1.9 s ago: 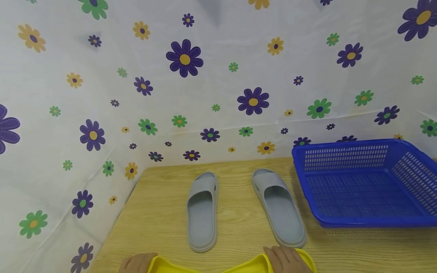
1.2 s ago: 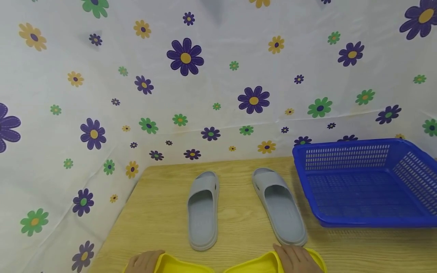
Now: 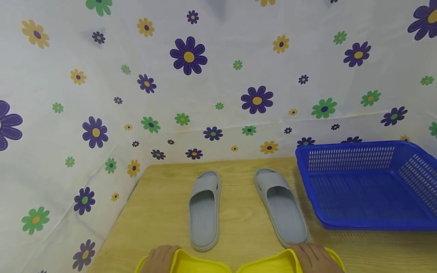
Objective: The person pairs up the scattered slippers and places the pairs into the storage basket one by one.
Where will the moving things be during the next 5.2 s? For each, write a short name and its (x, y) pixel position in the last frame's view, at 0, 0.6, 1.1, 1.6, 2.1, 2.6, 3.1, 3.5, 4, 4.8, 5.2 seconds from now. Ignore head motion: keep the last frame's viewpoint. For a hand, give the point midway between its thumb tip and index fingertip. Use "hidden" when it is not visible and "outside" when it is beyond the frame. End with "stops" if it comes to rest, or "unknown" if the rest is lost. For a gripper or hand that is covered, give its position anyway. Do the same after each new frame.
yellow slipper: (187, 265) (194, 266) (202, 265) (209, 264) (219, 265) (227, 265) (228, 262) (228, 263) (230, 262) (231, 251) (231, 241)
yellow slipper: (287, 264) (295, 265) (304, 265) (312, 264) (323, 264) (333, 264) (335, 263) (337, 264) (342, 263) (360, 255) (364, 248)
left hand: (180, 255) (188, 254) (196, 252) (203, 252) (212, 252) (214, 242) (220, 250) (221, 250) (222, 248) (219, 240) (224, 234)
right hand: (279, 252) (284, 255) (292, 255) (302, 253) (312, 254) (323, 255) (324, 253) (325, 253) (332, 249) (346, 243) (352, 241)

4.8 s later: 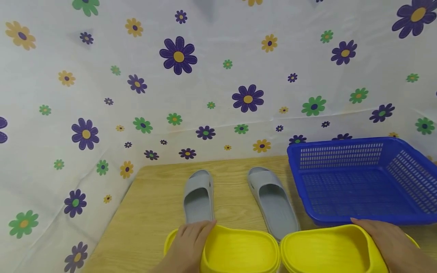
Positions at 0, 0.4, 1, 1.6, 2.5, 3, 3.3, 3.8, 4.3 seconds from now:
yellow slipper: (222, 249) (221, 239) (223, 239) (227, 236) (233, 237) (238, 236) (241, 236) (242, 238) (242, 242)
yellow slipper: (348, 249) (351, 243) (347, 234) (342, 230) (331, 227) (324, 226) (319, 223) (312, 222) (308, 221)
left hand: (210, 239) (214, 233) (217, 232) (220, 230) (226, 230) (231, 230) (233, 229) (237, 227) (240, 225)
right hand: (334, 239) (340, 237) (334, 224) (330, 223) (318, 222) (313, 219) (309, 216) (303, 214) (299, 215)

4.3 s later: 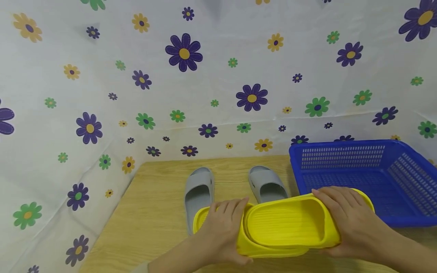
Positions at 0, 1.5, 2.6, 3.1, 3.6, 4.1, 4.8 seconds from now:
yellow slipper: (244, 239) (252, 242) (245, 231) (244, 231) (244, 230) (242, 230) (247, 232)
yellow slipper: (310, 220) (296, 225) (291, 221) (291, 224) (293, 223) stops
left hand: (242, 223) (245, 222) (232, 223) (232, 225) (233, 220) (233, 222) (237, 225)
right hand: (301, 214) (284, 220) (289, 222) (292, 223) (295, 220) (298, 216) (295, 216)

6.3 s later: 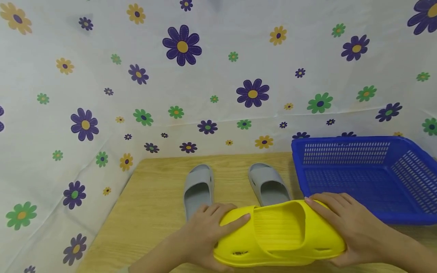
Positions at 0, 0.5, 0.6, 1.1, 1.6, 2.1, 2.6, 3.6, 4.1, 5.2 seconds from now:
yellow slipper: (258, 238) (263, 237) (264, 237) (268, 238) (275, 237) (282, 227) (288, 222) (308, 199) (315, 189) (328, 177)
yellow slipper: (300, 228) (300, 229) (300, 229) (301, 230) (306, 229) (313, 220) (320, 214) (339, 195) (347, 185) (360, 173)
left hand: (234, 236) (242, 238) (243, 238) (248, 239) (255, 238) (259, 229) (266, 222) (281, 201) (288, 193) (304, 199)
right hand: (299, 221) (298, 224) (297, 223) (296, 224) (300, 223) (299, 219) (303, 208) (318, 189) (328, 181) (340, 170)

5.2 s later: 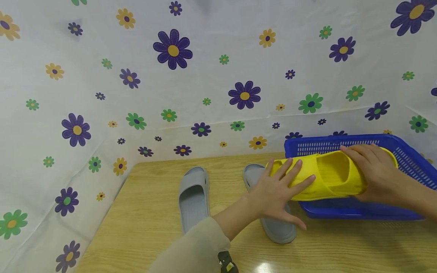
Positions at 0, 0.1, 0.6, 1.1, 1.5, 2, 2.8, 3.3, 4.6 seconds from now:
yellow slipper: (319, 176) (321, 175) (340, 160) (344, 157) (347, 158) (347, 159) (338, 167) (337, 169) (335, 176)
yellow slipper: (349, 171) (351, 169) (364, 161) (371, 156) (373, 156) (372, 156) (357, 160) (354, 163) (371, 158)
right hand: (330, 169) (331, 167) (343, 160) (349, 155) (355, 154) (353, 155) (338, 161) (339, 162) (329, 160)

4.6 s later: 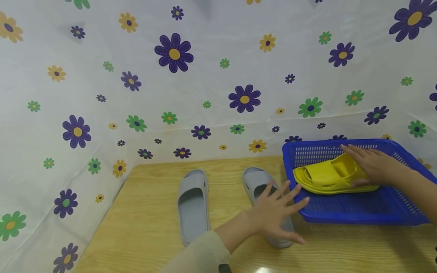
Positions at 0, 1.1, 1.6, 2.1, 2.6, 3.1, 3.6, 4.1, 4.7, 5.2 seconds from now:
left hand: (292, 213) (270, 197) (260, 193) (247, 189) (235, 183) (225, 180) (214, 178) (207, 176) (200, 175) (201, 180)
right hand: (328, 163) (318, 167) (310, 165) (300, 161) (286, 159) (271, 159) (256, 160) unknown

